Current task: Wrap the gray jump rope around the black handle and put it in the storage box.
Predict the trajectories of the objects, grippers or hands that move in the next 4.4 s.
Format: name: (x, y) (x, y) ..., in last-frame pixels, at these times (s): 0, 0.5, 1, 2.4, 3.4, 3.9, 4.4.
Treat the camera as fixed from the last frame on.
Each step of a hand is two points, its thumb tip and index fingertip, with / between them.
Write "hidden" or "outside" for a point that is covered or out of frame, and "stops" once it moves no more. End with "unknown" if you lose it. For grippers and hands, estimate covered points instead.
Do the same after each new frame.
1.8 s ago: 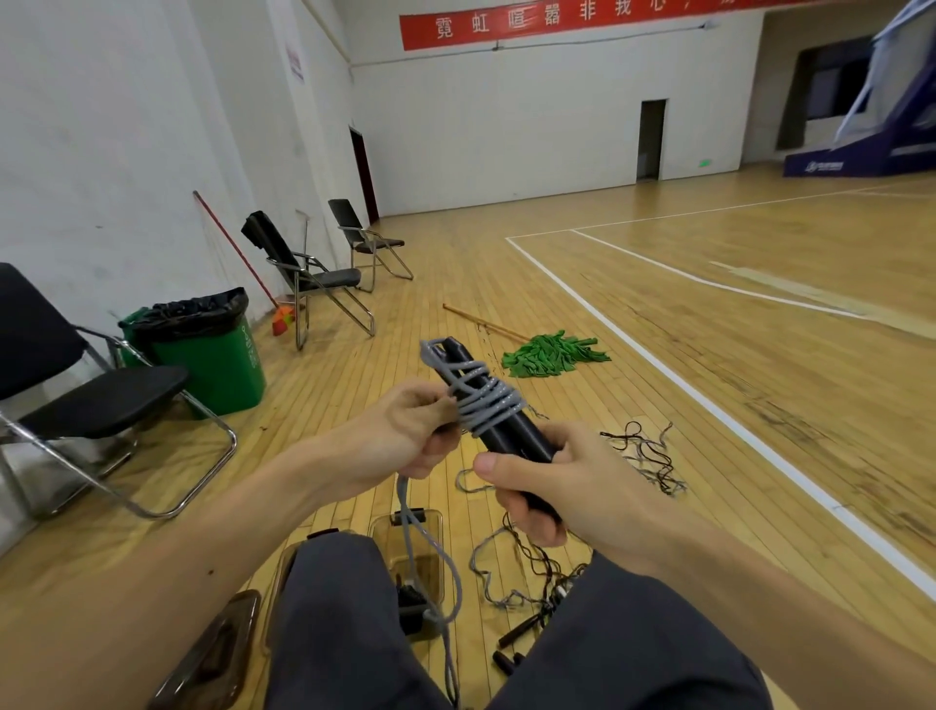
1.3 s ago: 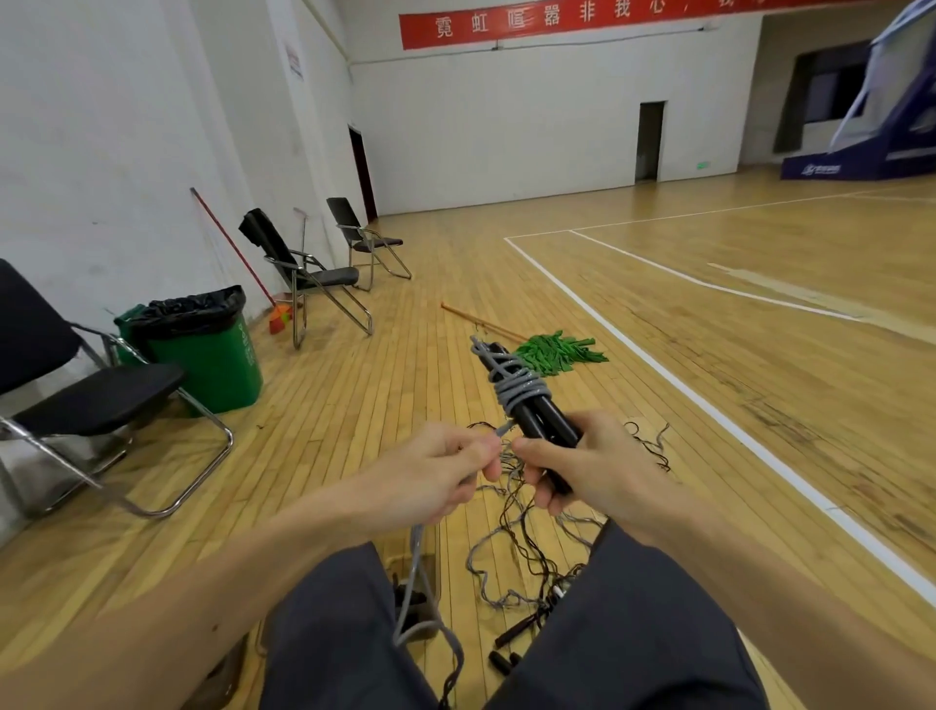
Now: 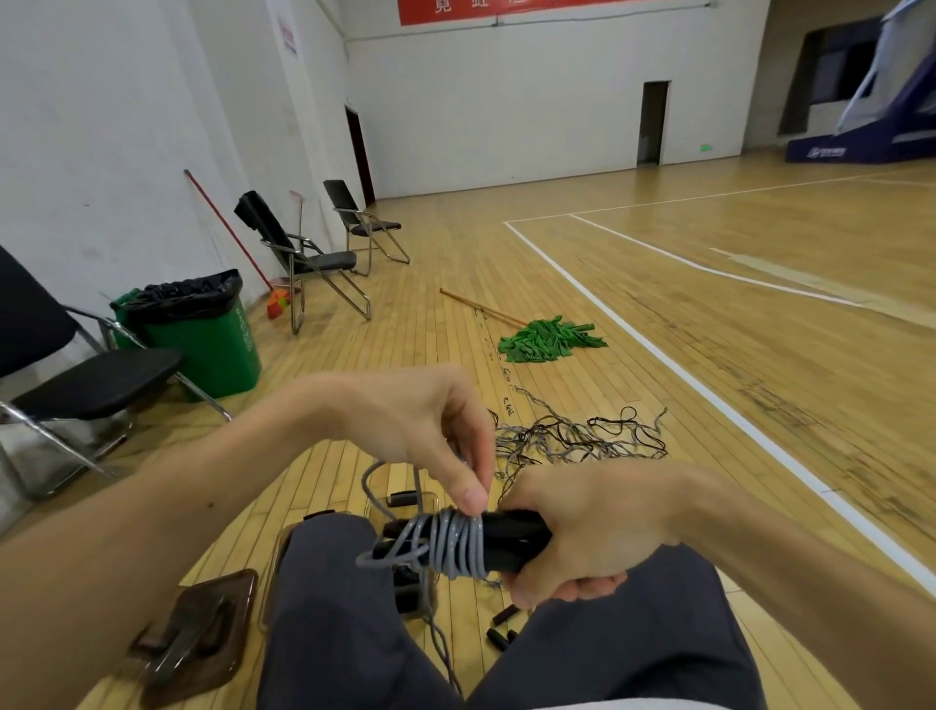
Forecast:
gray jump rope with black handles: (471, 543) (459, 417) (496, 351) (483, 464) (475, 438) (466, 420) (500, 365)
right hand: (519, 592)/(532, 590) (482, 487)/(496, 478) (495, 404)/(506, 406) (498, 497)/(522, 502) (508, 495)/(500, 486) (499, 467)/(489, 438) (524, 407)/(541, 391)

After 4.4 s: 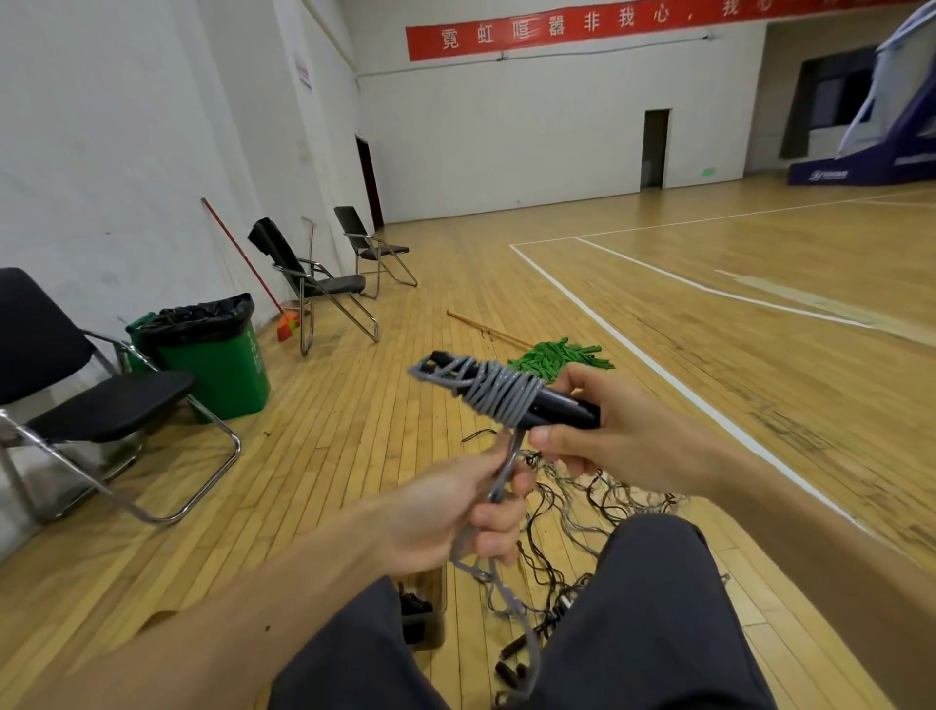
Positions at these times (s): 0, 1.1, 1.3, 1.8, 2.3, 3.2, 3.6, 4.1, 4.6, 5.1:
gray jump rope with black handles: (509, 395) (484, 548) (477, 542) (450, 467) (463, 420) (507, 429) (492, 493) (488, 533) (489, 515) (514, 417)
left hand: (523, 443)/(519, 502) (535, 491)/(503, 477) (525, 475)/(509, 471) unknown
right hand: (534, 437)/(550, 420) (516, 576)/(558, 574) (509, 570)/(541, 572) (481, 510)/(474, 502) (503, 460)/(522, 430) (517, 448)/(542, 465) (504, 526)/(549, 529) (523, 579)/(539, 566) (498, 584)/(494, 549) (484, 472)/(489, 471)

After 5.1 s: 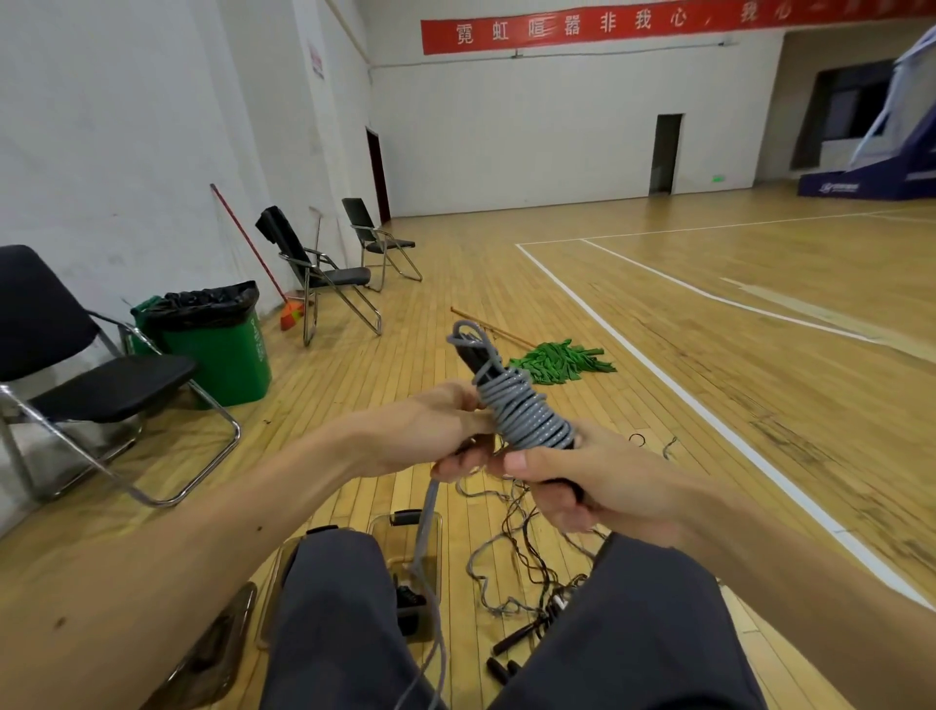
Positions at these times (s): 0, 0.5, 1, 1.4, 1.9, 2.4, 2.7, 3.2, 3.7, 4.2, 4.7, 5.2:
gray jump rope with black handles: (522, 413) (542, 405) (537, 409) (495, 468) (476, 535) (516, 399) (581, 381) (548, 435) (486, 486) (485, 481) (511, 424) (407, 440)
left hand: (509, 418)/(501, 445) (509, 434)/(514, 456) (520, 438)/(487, 452) (522, 469)/(496, 436) (530, 525)/(496, 490) (505, 393)/(487, 441) (504, 438)/(487, 480) (536, 412)/(516, 419) (526, 455)/(500, 442) (487, 444)/(486, 450) (480, 420)/(501, 429) (406, 412)/(414, 438)
right hand: (492, 466)/(495, 466) (535, 401)/(518, 445) (519, 412)/(526, 439) (480, 490)/(512, 511) (465, 576)/(504, 580) (514, 402)/(498, 444) (576, 374)/(560, 409) (528, 424)/(537, 463) (471, 511)/(497, 531) (484, 456)/(483, 522) (508, 393)/(498, 452) (403, 435)/(414, 443)

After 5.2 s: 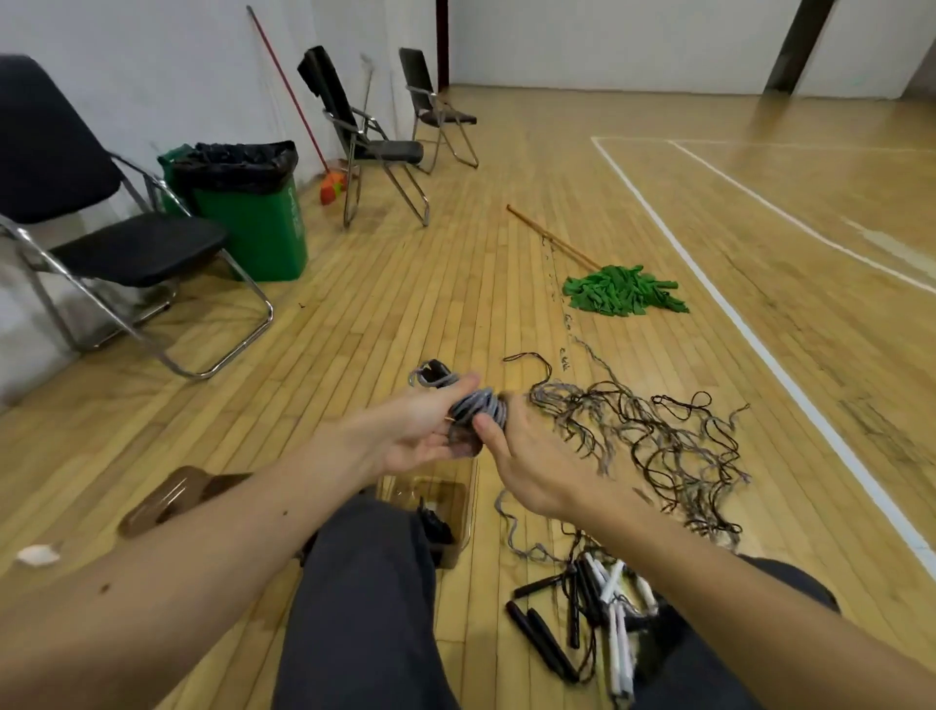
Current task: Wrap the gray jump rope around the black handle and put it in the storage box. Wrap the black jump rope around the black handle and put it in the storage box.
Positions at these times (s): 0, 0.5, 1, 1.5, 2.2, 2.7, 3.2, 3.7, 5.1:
gray jump rope with black handles: (474, 405) (427, 475) (432, 497) (438, 497) (448, 487) stops
black jump rope with black handles: (543, 640) (543, 640) (543, 640) (543, 640) (535, 641) (523, 618) (583, 423) (647, 435) (632, 468)
left hand: (481, 375)/(484, 407) (429, 459)/(425, 467) (436, 489)/(432, 492) (433, 474)/(429, 475) (526, 633)/(548, 625) (523, 629)/(517, 627) (600, 423)/(596, 447) (654, 450)/(643, 482) (640, 400)/(609, 451)
right hand: (475, 409)/(484, 415) (427, 469)/(435, 467) (441, 498)/(434, 501) (457, 487)/(447, 485) (552, 655)/(545, 654) (537, 629)/(535, 621) (596, 412)/(601, 436) (652, 395)/(622, 401) (603, 493)/(618, 506)

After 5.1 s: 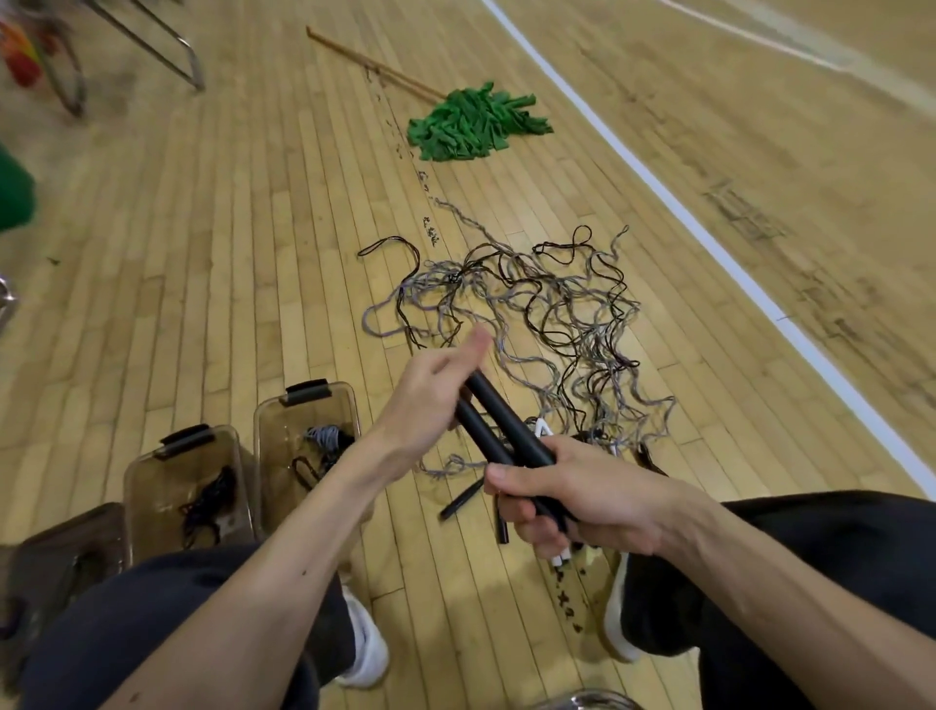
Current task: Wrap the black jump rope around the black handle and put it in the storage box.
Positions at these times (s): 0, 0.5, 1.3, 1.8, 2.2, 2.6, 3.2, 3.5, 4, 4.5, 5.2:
black jump rope with black handles: (507, 445) (614, 368) (563, 511) (557, 519) (550, 514) (593, 437) (583, 418) (549, 475) (532, 519) (542, 470) (526, 405)
left hand: (498, 325)/(478, 397) (531, 376)/(561, 390) (530, 474)/(542, 480) (547, 490)/(557, 503) (552, 461)/(551, 471) (538, 429)/(551, 461) (541, 449)/(521, 452) (531, 447)/(523, 447) (538, 453)/(538, 461) (536, 430)/(540, 467) (502, 417)/(517, 446)
right hand: (479, 477)/(502, 492) (552, 398)/(573, 413) (565, 546)/(581, 540) (532, 531)/(584, 547) (520, 496)/(568, 547) (572, 404)/(576, 477) (571, 398)/(594, 461) (534, 454)/(571, 508) (516, 502)/(562, 551) (526, 535)/(555, 523) (519, 447)/(528, 437)

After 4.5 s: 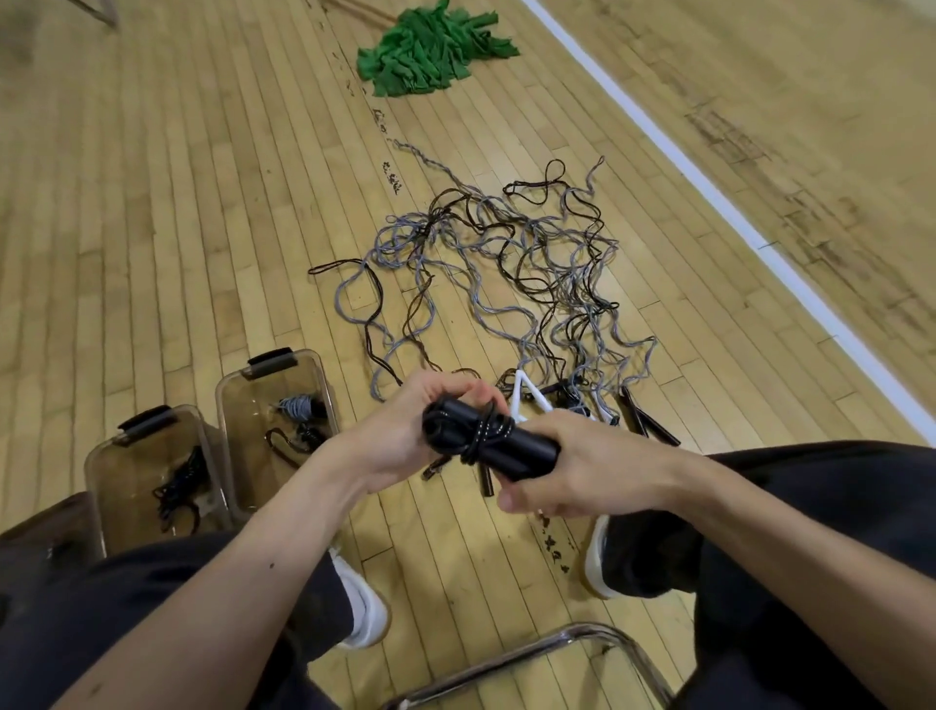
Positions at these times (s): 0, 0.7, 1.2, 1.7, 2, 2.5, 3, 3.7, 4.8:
black jump rope with black handles: (494, 439) (490, 372) (499, 375) (500, 441) (495, 468) (478, 507) (467, 453) (520, 360) (475, 495)
left hand: (496, 390)/(503, 429) (465, 376)/(484, 405) (481, 414)/(467, 429) (471, 439)/(473, 431) (477, 456)/(477, 447) (479, 489)/(481, 470) (482, 399)/(472, 447) (495, 419)/(469, 447) (483, 465)/(480, 462)
right hand: (491, 504)/(521, 489) (485, 407)/(495, 396) (488, 408)/(498, 402) (484, 474)/(504, 472) (492, 505)/(510, 494) (488, 545)/(510, 533) (472, 520)/(504, 518) (499, 394)/(521, 397) (482, 530)/(504, 522)

